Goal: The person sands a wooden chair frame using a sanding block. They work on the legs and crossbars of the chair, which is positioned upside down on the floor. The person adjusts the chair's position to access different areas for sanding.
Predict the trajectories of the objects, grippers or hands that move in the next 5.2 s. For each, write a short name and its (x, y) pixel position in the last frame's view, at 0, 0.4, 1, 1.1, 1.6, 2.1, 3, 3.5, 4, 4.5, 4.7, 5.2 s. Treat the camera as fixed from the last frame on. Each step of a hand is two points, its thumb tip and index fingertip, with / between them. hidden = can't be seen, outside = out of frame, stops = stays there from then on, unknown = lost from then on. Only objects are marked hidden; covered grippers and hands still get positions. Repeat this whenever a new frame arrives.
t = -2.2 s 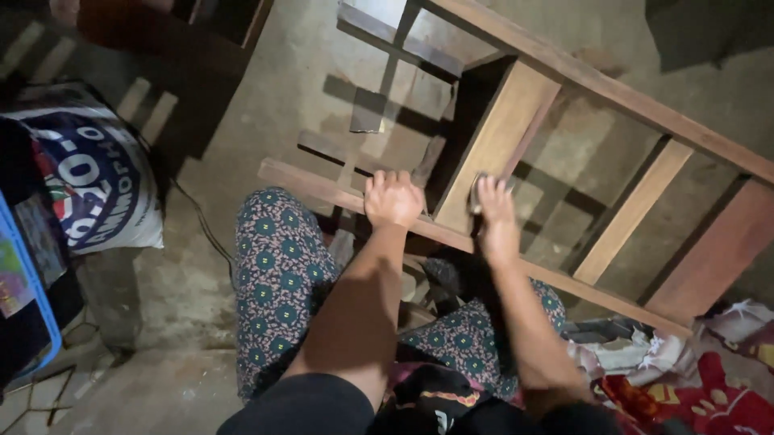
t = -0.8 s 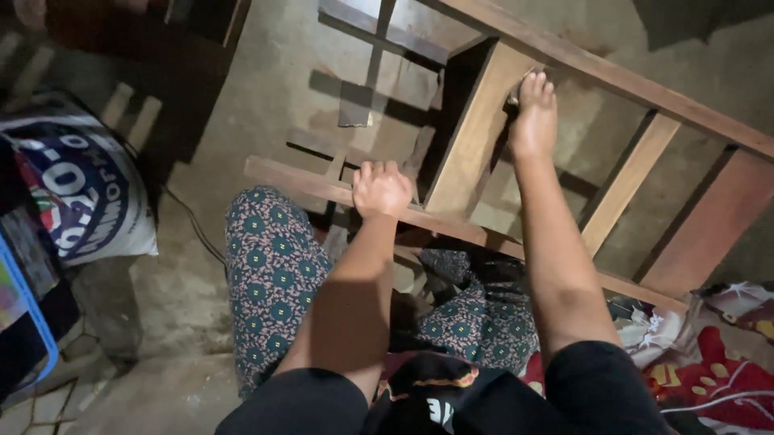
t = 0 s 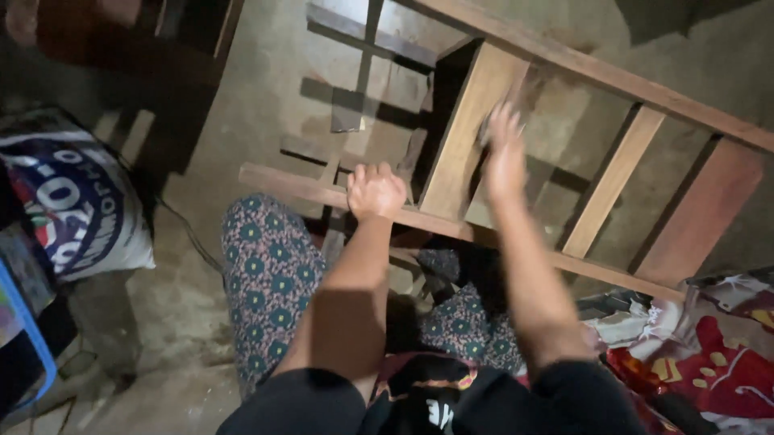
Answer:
dark sanding block: (492, 126) (508, 84) (497, 112) (513, 77) (474, 119) (445, 190) (491, 80) (479, 125) (453, 206) (466, 167) (457, 187) (447, 195)
right hand: (510, 150)/(497, 112) (523, 122)/(517, 69) (501, 138)/(501, 96) (516, 108)/(510, 64) (491, 145)/(471, 101) (463, 201)/(446, 164) (509, 120)/(491, 66) (488, 150)/(482, 109) (464, 217)/(450, 186) (475, 180)/(469, 145) (465, 198)/(460, 164) (447, 203)/(445, 179)

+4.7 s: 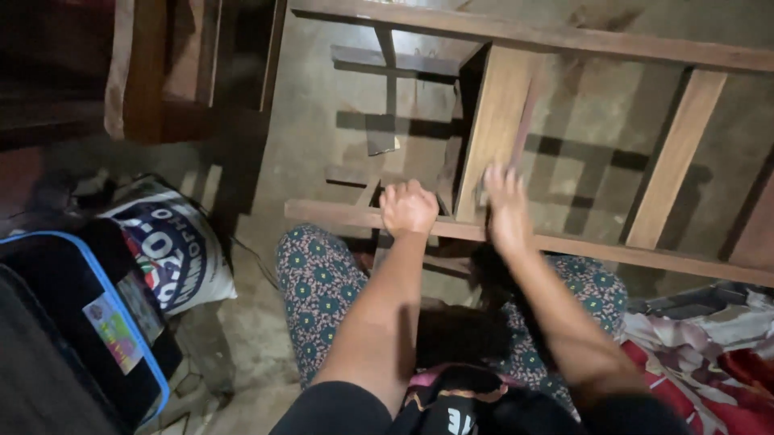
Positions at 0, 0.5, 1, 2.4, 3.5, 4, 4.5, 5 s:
wooden chair frame: (496, 130) (498, 138) (499, 145) (499, 142) (507, 130) (503, 124) (540, 120) (524, 128)
dark sanding block: (491, 188) (480, 198) (567, 209) (522, 227) (573, 202) (597, 185) (636, 167) (674, 189)
left hand: (423, 191)/(418, 196) (424, 192)/(419, 194) (437, 235)/(423, 209) (389, 229)/(377, 230) (436, 246)/(421, 220) (457, 163)/(450, 139) (544, 208)/(514, 187) (481, 253)/(461, 233)
right hand: (502, 198)/(490, 164) (481, 206)/(475, 183) (573, 213)/(571, 205) (540, 226)/(537, 215) (593, 201)/(593, 193) (616, 192)/(614, 188) (655, 176)/(660, 172) (691, 197)/(665, 191)

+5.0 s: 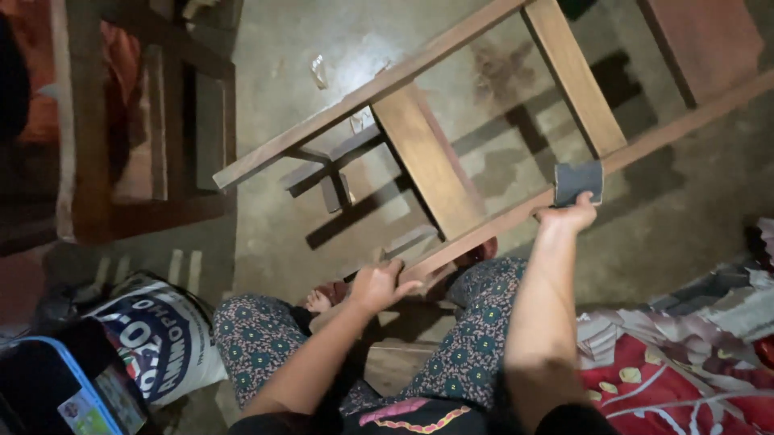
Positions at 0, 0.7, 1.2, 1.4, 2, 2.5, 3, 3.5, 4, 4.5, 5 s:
wooden chair frame: (427, 161) (398, 159) (358, 151) (334, 143) (335, 131) (338, 127) (329, 77) (344, 87) (378, 90) (416, 99) (430, 115)
dark sanding block: (578, 182) (559, 165) (504, 121) (469, 90) (359, 264) (357, 241) (408, 155) (441, 148) (489, 140) (530, 152) (473, 234)
left hand: (417, 280)/(400, 265) (259, 157)/(259, 153) (222, 181)/(219, 173) (203, 188)/(198, 180) (223, 198)/(200, 195) (221, 198)/(199, 197) (217, 165)/(214, 163) (281, 211)/(254, 204) (342, 226)/(324, 225) (395, 250)/(380, 251) (421, 256)/(399, 254)
right hand: (591, 186)/(575, 186) (574, 172)/(558, 162) (520, 115)/(507, 115) (484, 81)/(483, 81) (366, 253)/(371, 243) (365, 235)/(365, 232) (418, 150)/(420, 149) (446, 138)/(449, 134) (494, 122)/(497, 118) (537, 140)/(541, 138) (486, 230)/(486, 226)

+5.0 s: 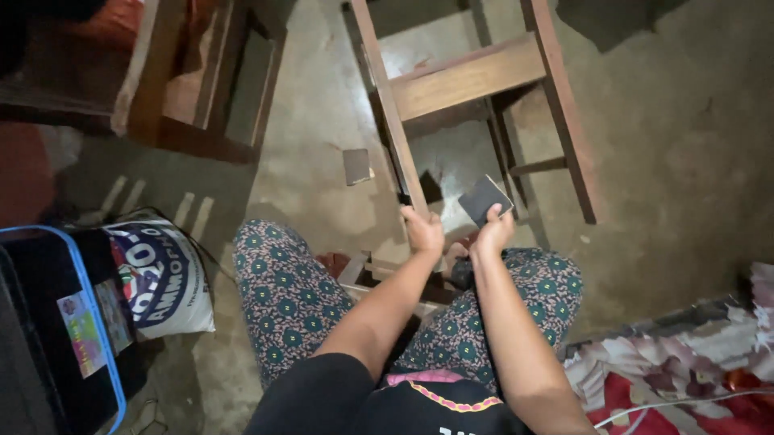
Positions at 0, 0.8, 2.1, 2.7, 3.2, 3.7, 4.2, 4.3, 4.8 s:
wooden chair frame: (467, 77) (488, 79) (456, 104) (441, 138) (450, 152) (451, 129) (453, 121) (452, 139) (454, 137)
dark sanding block: (485, 201) (551, 213) (604, 197) (602, 207) (563, 208) (521, 209) (544, 183) (552, 190) (474, 196)
left hand: (433, 213)/(412, 208) (526, 212)/(490, 214) (394, 166)/(391, 171) (389, 207)/(390, 207) (400, 220)/(392, 207) (391, 210)/(386, 215) (409, 208)/(403, 212) (399, 219)/(396, 182) (366, 205)/(362, 208)
right hand: (498, 198)/(498, 196) (567, 211)/(570, 211) (615, 195)/(623, 194) (615, 203)/(617, 205) (557, 212)/(562, 193) (534, 207)/(527, 215) (556, 180)/(551, 187) (568, 186)/(567, 192) (478, 210)/(488, 184)

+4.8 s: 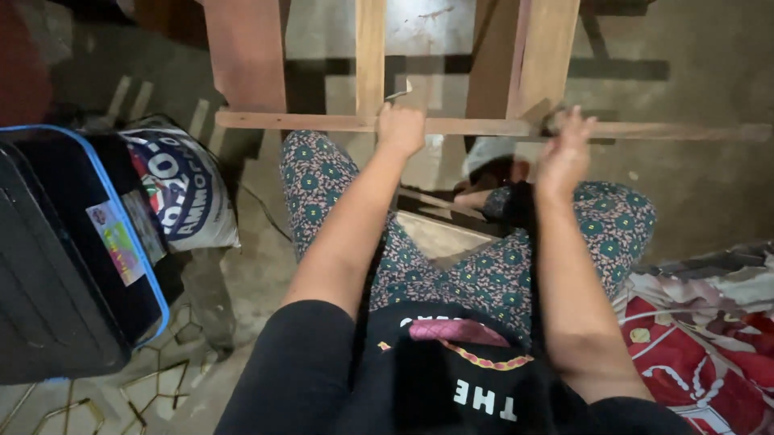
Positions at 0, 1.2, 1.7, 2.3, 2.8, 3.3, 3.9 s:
wooden chair frame: (545, 43) (531, 30) (524, 52) (520, 55) (522, 31) (517, 22) (524, 30)
dark sanding block: (558, 122) (453, 145) (453, 146) (454, 147) hidden hidden hidden
left hand: (422, 125)/(416, 128) (410, 131)/(405, 130) (404, 128)/(401, 120) (394, 124)/(396, 120) (394, 125)/(397, 119) (393, 123)/(397, 123) (398, 127)/(399, 127)
right hand: (557, 140)/(581, 109) (463, 150)/(459, 123) (507, 164)/(505, 124) (461, 152)/(461, 126) (576, 164)/(628, 117) (691, 127)/(741, 108) (674, 143)/(697, 130)

